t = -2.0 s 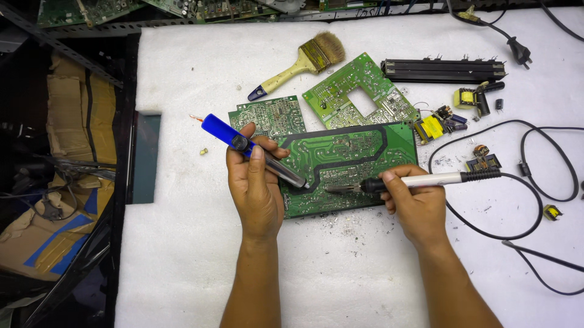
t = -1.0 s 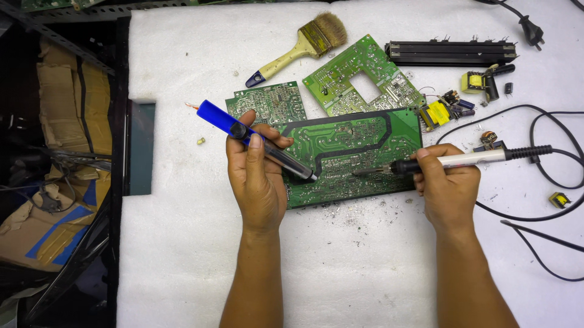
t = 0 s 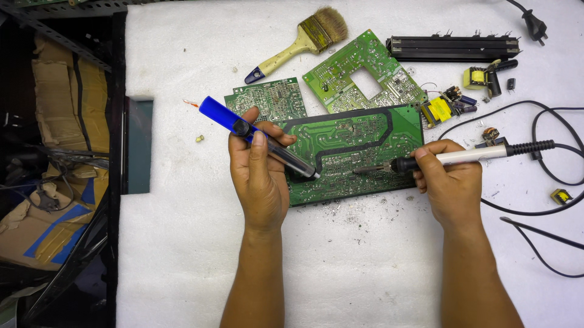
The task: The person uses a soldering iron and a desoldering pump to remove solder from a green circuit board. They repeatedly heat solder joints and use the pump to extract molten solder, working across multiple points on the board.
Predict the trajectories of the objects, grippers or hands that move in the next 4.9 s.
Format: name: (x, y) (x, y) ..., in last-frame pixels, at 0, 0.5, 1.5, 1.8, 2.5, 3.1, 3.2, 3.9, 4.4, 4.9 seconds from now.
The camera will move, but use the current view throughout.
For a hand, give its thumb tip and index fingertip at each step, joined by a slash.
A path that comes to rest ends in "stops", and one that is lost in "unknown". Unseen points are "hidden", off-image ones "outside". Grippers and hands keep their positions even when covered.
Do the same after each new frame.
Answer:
blue and silver desoldering pump: (259, 139) (266, 138) (262, 138) (266, 138) (270, 138) (274, 137) (274, 137) (279, 140) (298, 143) (231, 168)
white and black soldering iron: (449, 159) (447, 159) (428, 164) (426, 164) (422, 167) (414, 184) (413, 187) (422, 183) (450, 160) (430, 170)
left hand: (258, 136)/(255, 113) (268, 136)/(264, 113) (264, 136)/(261, 114) (269, 136)/(265, 114) (275, 136)/(271, 114) (280, 136)/(276, 114) (281, 136)/(277, 114) (284, 140)/(278, 117) (311, 148)/(309, 127) (176, 161)/(233, 150)
right hand: (420, 150)/(418, 156) (410, 158)/(413, 156) (398, 154)/(399, 159) (395, 156)/(396, 160) (388, 164)/(390, 165) (373, 176)/(376, 173) (371, 180)/(374, 175) (387, 177)/(385, 172) (424, 148)/(422, 151) (399, 159)/(395, 165)

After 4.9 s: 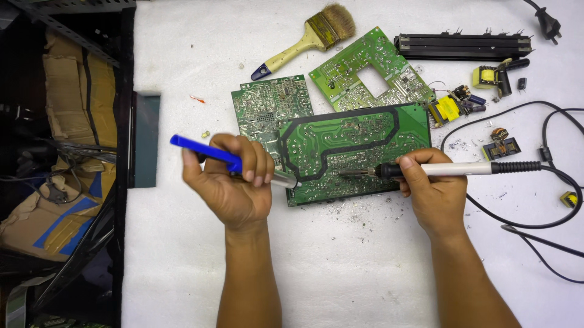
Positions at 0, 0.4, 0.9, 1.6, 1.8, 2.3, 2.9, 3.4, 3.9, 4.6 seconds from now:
blue and silver desoldering pump: (235, 163) (244, 155) (269, 147) (285, 144) (287, 144) (297, 143) (256, 154) (242, 156) (282, 151) (290, 152)
white and black soldering iron: (436, 169) (434, 170) (430, 181) (422, 191) (423, 192) (438, 159) (438, 163) (433, 167) (429, 179) (425, 186)
left hand: (181, 155)/(238, 146) (217, 143)/(222, 111) (262, 146)/(268, 118) (302, 147)/(292, 118) (303, 147)/(296, 119) (311, 147)/(311, 123) (250, 158)/(277, 141) (225, 146)/(217, 113) (280, 153)/(283, 123) (298, 159)/(298, 124)
right hand: (405, 158)/(401, 164) (404, 158)/(399, 166) (391, 170)/(390, 169) (382, 186)/(380, 181) (383, 186)/(380, 181) (411, 150)/(407, 154) (414, 150)/(406, 157) (405, 155)/(399, 161) (390, 174)/(388, 170) (383, 181)/(379, 176)

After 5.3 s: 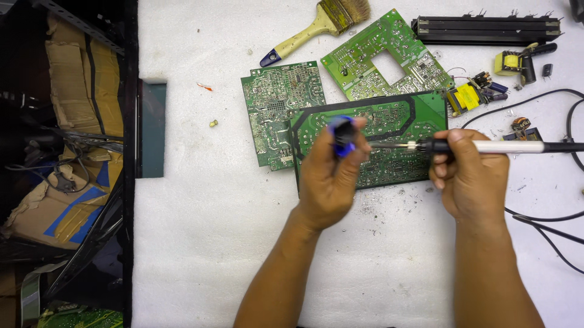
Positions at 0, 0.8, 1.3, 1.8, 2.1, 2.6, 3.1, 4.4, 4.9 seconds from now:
blue and silver desoldering pump: (345, 138) (253, 143) (282, 135) (289, 136) (294, 136) (302, 136) (308, 137) (235, 141) (265, 139)
white and black soldering iron: (476, 147) (463, 155) (458, 159) (457, 165) (449, 179) (437, 198) (440, 201) (468, 158) (463, 161)
left hand: (360, 153)/(361, 124) (232, 129)/(219, 96) (283, 133)/(279, 103) (296, 137)/(290, 106) (306, 138)/(296, 106) (318, 140)/(304, 108) (323, 143)/(314, 110) (208, 125)/(223, 99) (235, 130)/(262, 103)
right hand: (451, 131)/(441, 137) (435, 140)/(426, 149) (426, 144)/(419, 153) (417, 153)/(412, 155) (403, 164)/(403, 169) (389, 178)/(391, 179) (389, 186)/(392, 180) (424, 151)/(424, 153) (417, 154)/(417, 154)

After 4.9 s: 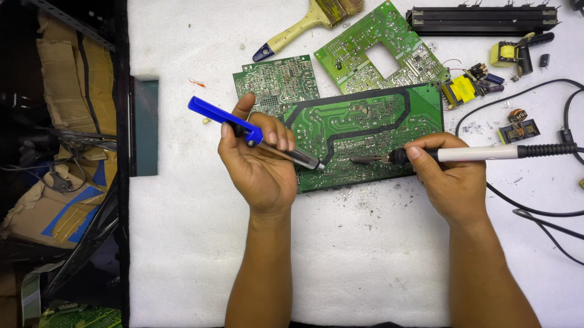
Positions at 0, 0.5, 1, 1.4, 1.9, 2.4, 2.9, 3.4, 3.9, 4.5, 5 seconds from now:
blue and silver desoldering pump: (256, 135) (289, 131) (296, 132) (298, 131) (372, 143) (216, 150) (212, 138) (264, 132) (266, 131) (273, 130) (299, 122)
white and black soldering iron: (458, 155) (448, 176) (445, 186) (443, 192) (501, 142) (471, 135) (455, 140) (436, 152) (436, 156) (423, 181) (478, 136)
left hand: (226, 127)/(253, 98) (283, 130)/(297, 105) (296, 133)/(305, 107) (300, 134)/(307, 106) (379, 157)/(380, 125) (142, 183)/(232, 159) (188, 128)/(178, 95) (245, 128)/(260, 98) (249, 128)/(268, 99) (265, 129)/(278, 100) (313, 128)/(313, 101)
right hand: (412, 148)/(413, 148) (396, 170)/(398, 161) (393, 182)/(395, 168) (393, 191)/(390, 175) (464, 131)/(467, 120) (448, 125)/(429, 138) (424, 131)/(424, 132) (401, 147)/(400, 147) (398, 151)/(399, 150) (375, 170)/(384, 166) (455, 121)/(458, 129)

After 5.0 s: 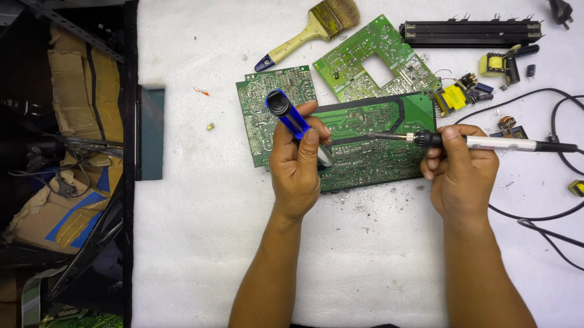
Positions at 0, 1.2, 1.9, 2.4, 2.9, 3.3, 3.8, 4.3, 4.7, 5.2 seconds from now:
blue and silver desoldering pump: (299, 127) (218, 141) (233, 132) (269, 126) (272, 122) (264, 123) (200, 133) (237, 125) (242, 124) (247, 124)
white and black soldering iron: (469, 142) (449, 139) (504, 130) (504, 129) (495, 128) (434, 152) (426, 153) (424, 155) (444, 150) (461, 145)
large green circuit board with black stripe: (362, 143) (362, 143) (362, 143) (362, 142) (362, 129) stops
left hand: (313, 132)/(313, 107) (184, 132)/(197, 103) (239, 118)/(236, 102) (282, 132)/(286, 139) (283, 128)/(273, 114) (293, 131)/(264, 113) (196, 134)/(193, 108) (249, 124)/(234, 108) (259, 123)/(242, 111) (266, 121)/(247, 109)
right hand: (448, 128)/(450, 135) (442, 127)/(421, 131) (503, 118)/(491, 111) (511, 119)/(488, 110) (493, 116)/(473, 108) (416, 144)/(408, 143) (407, 146)/(407, 141) (404, 146)/(406, 144) (429, 141)/(425, 140) (447, 132)/(442, 135)

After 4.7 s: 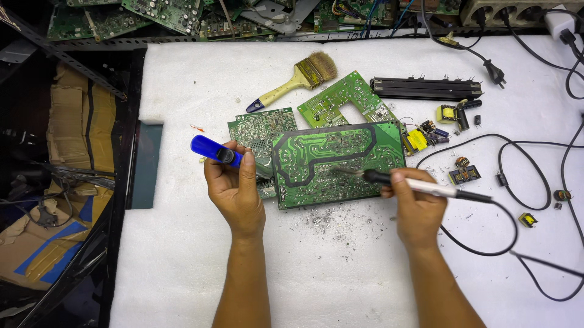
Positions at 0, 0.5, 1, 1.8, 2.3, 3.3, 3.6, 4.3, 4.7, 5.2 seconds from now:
blue and silver desoldering pump: (232, 158) (236, 157) (237, 156) (234, 157) (288, 151) (299, 151) (322, 156) (242, 166) (234, 166) (248, 160)
white and black soldering iron: (409, 183) (423, 179) (418, 180) (413, 182) (412, 185) (414, 184) (453, 175) (430, 178) (414, 182) (430, 179)
left hand: (248, 157)/(233, 146) (254, 155)/(237, 144) (255, 155)/(239, 144) (249, 154)/(237, 139) (279, 154)/(277, 129) (302, 154)/(294, 130) (337, 160)/(339, 139) (205, 166)/(241, 143) (205, 167)/(213, 137) (230, 160)/(244, 136)
right hand: (396, 176)/(393, 175) (410, 168)/(407, 170) (406, 169)/(403, 171) (394, 176)/(393, 175) (396, 179)/(391, 176) (399, 178)/(394, 174) (444, 161)/(435, 160) (413, 166)/(411, 166) (395, 172)/(392, 170) (413, 167)/(413, 166)

